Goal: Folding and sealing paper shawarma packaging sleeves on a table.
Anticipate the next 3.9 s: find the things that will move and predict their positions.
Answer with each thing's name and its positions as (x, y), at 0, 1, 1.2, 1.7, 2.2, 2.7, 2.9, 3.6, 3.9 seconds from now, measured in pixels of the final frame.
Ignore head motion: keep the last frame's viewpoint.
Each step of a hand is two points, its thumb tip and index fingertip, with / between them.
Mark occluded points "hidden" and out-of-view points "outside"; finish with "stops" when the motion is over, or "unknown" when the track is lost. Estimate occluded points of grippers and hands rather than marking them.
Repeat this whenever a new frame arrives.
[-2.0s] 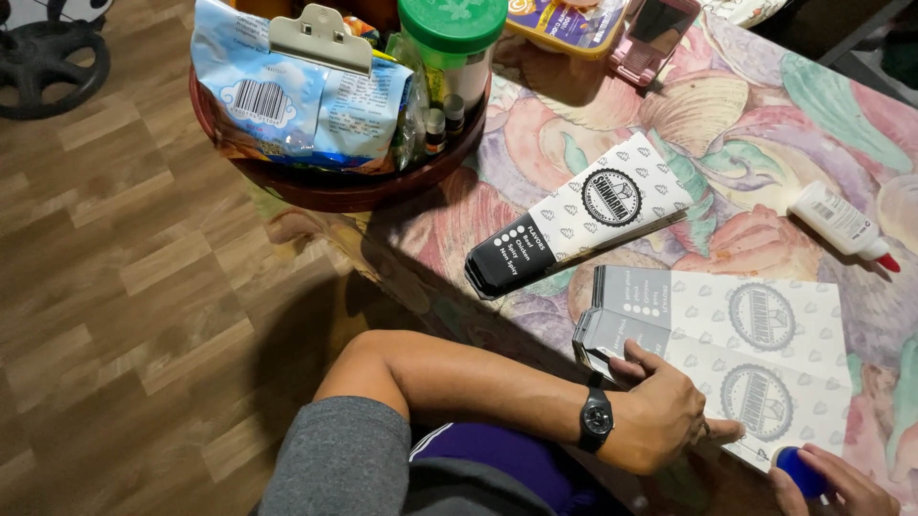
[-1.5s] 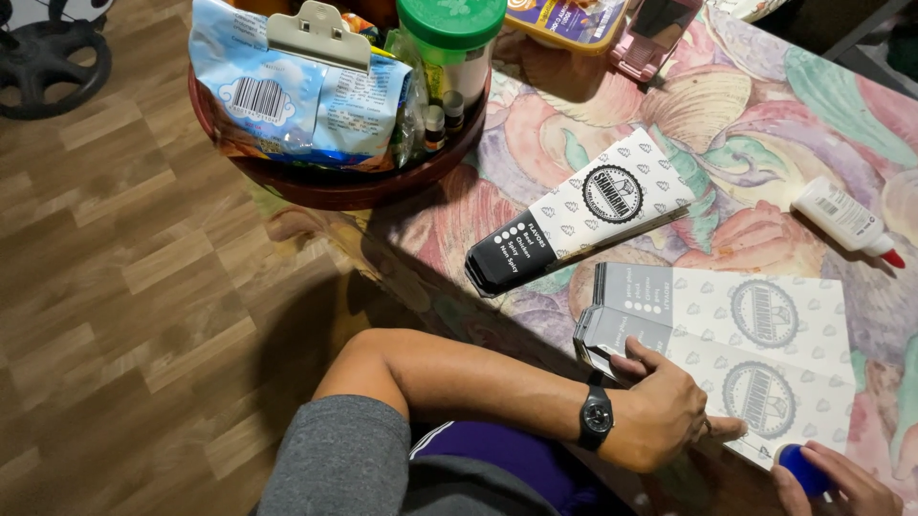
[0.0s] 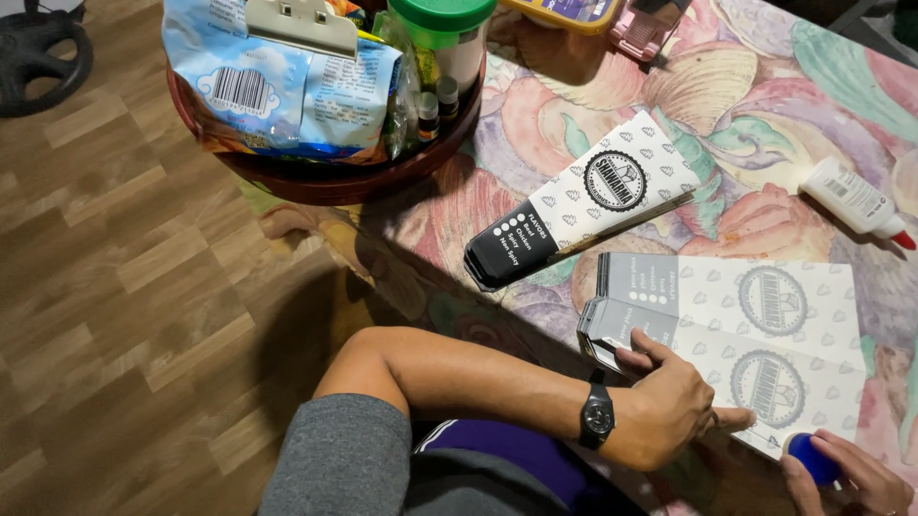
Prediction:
blue bottle cap: (812, 457) (813, 458) (813, 457) (813, 457) (772, 449) (797, 457) (827, 477) (770, 440) (773, 439)
left hand: (679, 424)/(753, 406) (683, 422)/(747, 405) (681, 419)/(737, 403) (682, 424)/(747, 405) (673, 486)/(749, 410) (673, 482)/(749, 416) (701, 464)/(745, 414) (670, 412)/(715, 403) (683, 421)/(747, 406)
right hand: (781, 458)/(808, 434) (781, 458)/(810, 433) (783, 457)/(810, 433) (780, 460)/(809, 434) (766, 456)/(791, 445) (786, 462)/(808, 450) (806, 476)/(837, 464) (749, 439)/(772, 428) (749, 440)/(775, 427)

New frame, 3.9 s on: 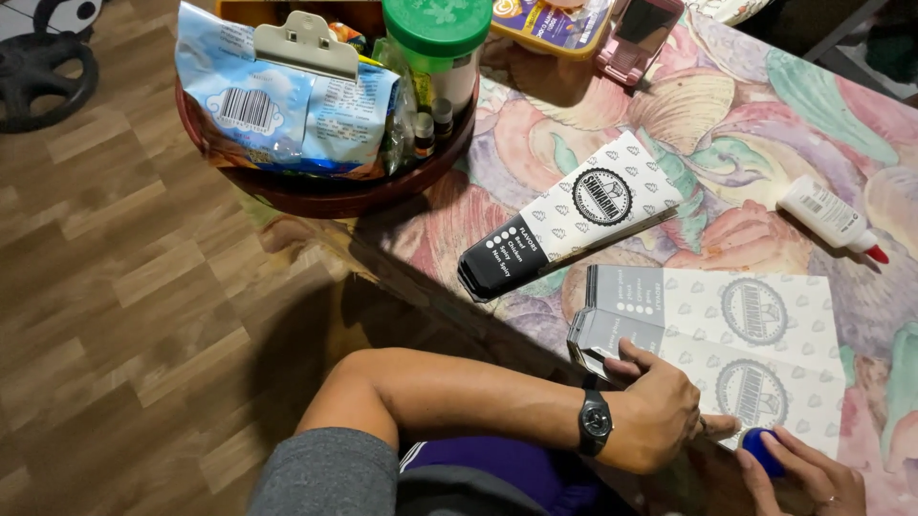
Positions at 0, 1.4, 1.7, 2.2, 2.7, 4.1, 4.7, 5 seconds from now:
blue bottle cap: (763, 450) (761, 453) (762, 451) (762, 450) (761, 450) (763, 452) (824, 499) (765, 458)
left hand: (675, 432)/(736, 417) (666, 431)/(676, 412) (663, 432)/(663, 407) (672, 428)/(698, 406) (675, 429)/(701, 406) (666, 438)/(733, 415) (658, 437)/(739, 426) (653, 416)/(726, 417)
right hand: (739, 451)/(764, 437) (732, 455)/(764, 441) (735, 454)/(765, 440) (740, 452)/(768, 439) (739, 450)/(768, 439) (753, 439)/(774, 444) (806, 478)/(833, 477) (759, 455)/(780, 445)

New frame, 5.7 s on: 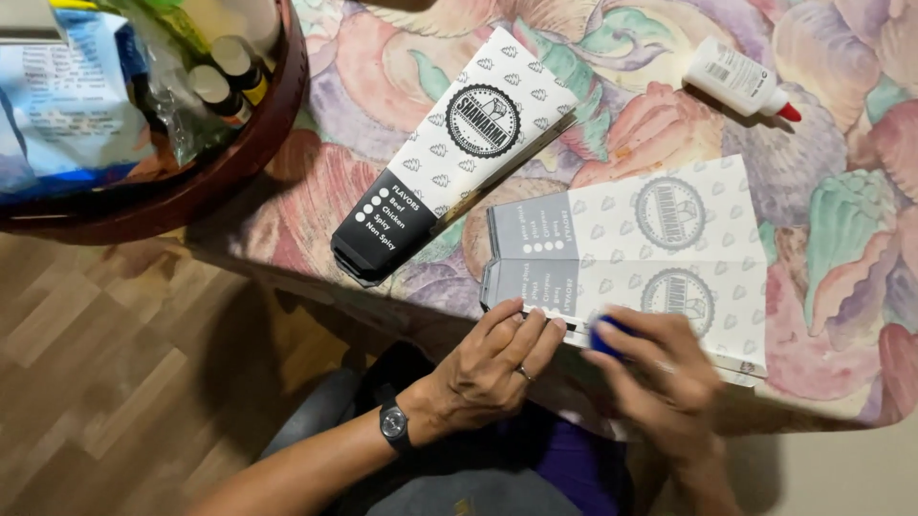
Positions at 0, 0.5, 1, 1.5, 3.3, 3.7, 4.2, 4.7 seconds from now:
blue bottle cap: (608, 337) (565, 319) (618, 342) (587, 334) (446, 262) stops
printed paper shawarma sleeve: (638, 264) (641, 267) (644, 266) (643, 266) (618, 264) (623, 269) (633, 271) (637, 245)
left hand: (537, 358)/(559, 322) (577, 386)/(581, 329) (619, 368)/(610, 344) (578, 351)/(568, 338) (554, 326)/(540, 332) (537, 324)/(518, 337) (543, 364)/(531, 363) (565, 352)/(552, 323)
right hand: (593, 345)/(603, 328) (567, 340)/(583, 297) (626, 358)/(630, 346) (619, 350)/(627, 345) unknown

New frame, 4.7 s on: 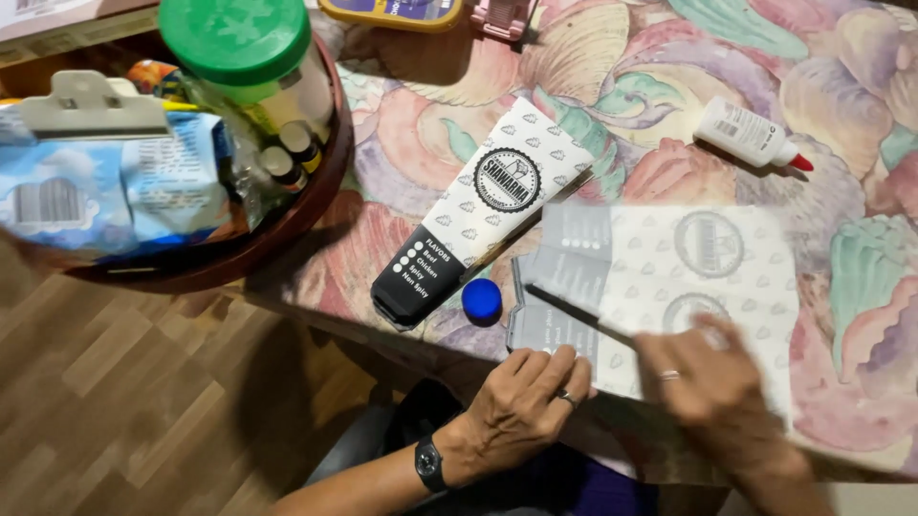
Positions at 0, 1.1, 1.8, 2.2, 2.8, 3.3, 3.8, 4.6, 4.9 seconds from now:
printed paper shawarma sleeve: (663, 284) (664, 298) (682, 315) (683, 318) (678, 323) (679, 323) (675, 322) (666, 318) (660, 312)
left hand: (597, 386)/(584, 357) (615, 380)/(588, 327) (595, 308)/(576, 324) (592, 310)/(575, 327) (577, 318)/(571, 326) (591, 325)/(586, 328) (585, 315)/(596, 324) (626, 378)/(643, 329) (603, 357)/(639, 341)
right hand: (653, 347)/(650, 337) (671, 321)/(666, 293) (630, 340)/(630, 338) (659, 368)/(654, 354) (724, 399)/(723, 382) (722, 384)/(730, 376) (741, 402)/(745, 393) (759, 408)/(710, 380) (701, 371)/(677, 339)

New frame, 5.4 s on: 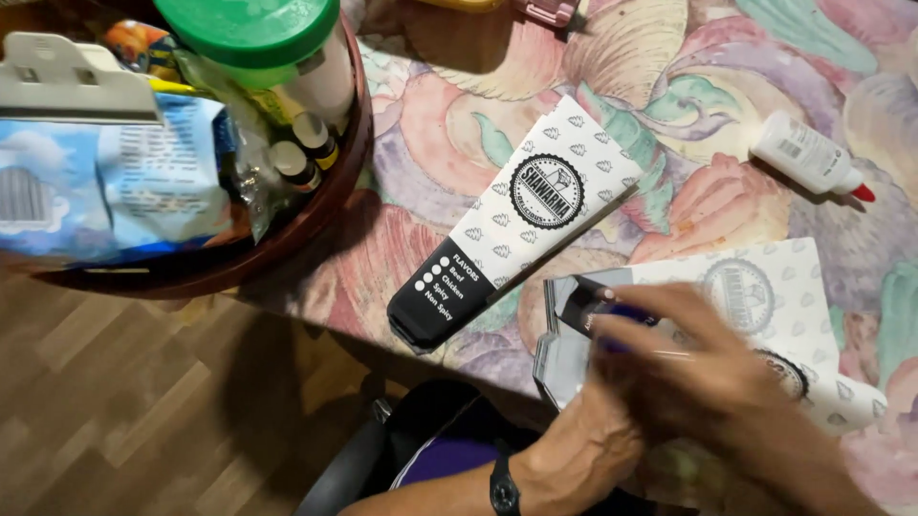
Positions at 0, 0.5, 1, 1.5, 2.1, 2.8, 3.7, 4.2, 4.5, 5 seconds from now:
blue bottle cap: (622, 324) (620, 297) (711, 337) (801, 377) (836, 373) (680, 327) (874, 478) (907, 432) (911, 428) outside
printed paper shawarma sleeve: (746, 365) (752, 363) (743, 371) (718, 376) (718, 371) (711, 372) (723, 372) (606, 204) (525, 210) (534, 229)
left hand: (661, 427)/(662, 411) (659, 423)/(687, 407) (627, 433)/(683, 411) (648, 424)/(707, 403) (643, 420)/(706, 403) (619, 426)/(691, 405) (650, 393)/(697, 380) (524, 229)/(525, 219) (515, 284)/(463, 238) (572, 331)/(562, 295)
right hand: (619, 372)/(593, 330) (621, 325)/(608, 297) (605, 314)/(594, 295) (783, 388)/(780, 356) (805, 388)/(809, 363) (667, 338)/(659, 316) (845, 473)/(857, 456) (865, 416)/(904, 396) (870, 414)/(907, 397) (825, 457)/(837, 455)

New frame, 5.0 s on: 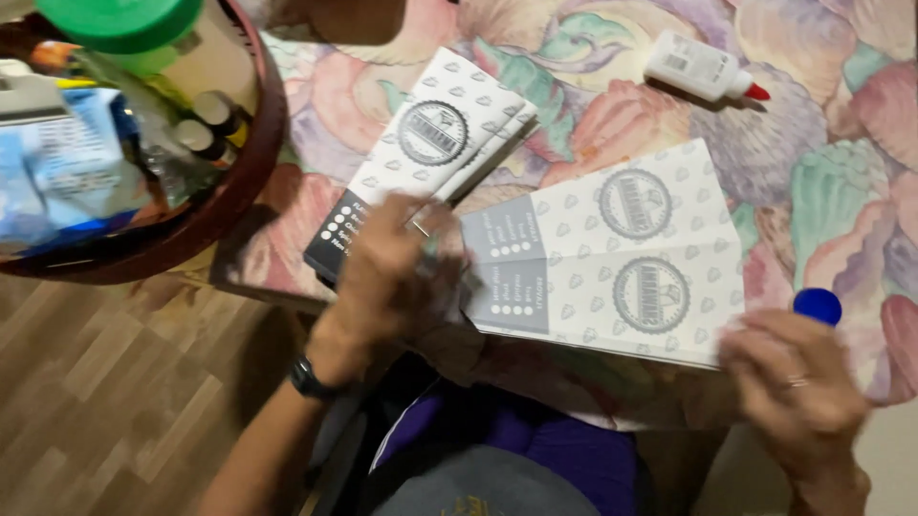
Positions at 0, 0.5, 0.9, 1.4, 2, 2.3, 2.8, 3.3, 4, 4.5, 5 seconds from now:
left hand: (467, 251)/(446, 217) (508, 317)/(492, 290) (556, 334)/(552, 329) (563, 336)/(553, 329) (554, 322)/(550, 320) (536, 327)/(549, 325) (535, 321)/(539, 321) (488, 321)/(482, 316) (493, 321)/(484, 312) (493, 308)/(479, 313) (483, 305)/(469, 303)
right hand: (731, 338)/(736, 332) (705, 376)/(733, 328) (647, 362)/(643, 344) (643, 352)/(641, 343) (639, 342)/(643, 336) (613, 331)/(624, 332) (565, 337)/(565, 326) (566, 341)/(563, 330) (566, 331)/(569, 330) (563, 321)/(571, 324) (562, 321)/(572, 325)

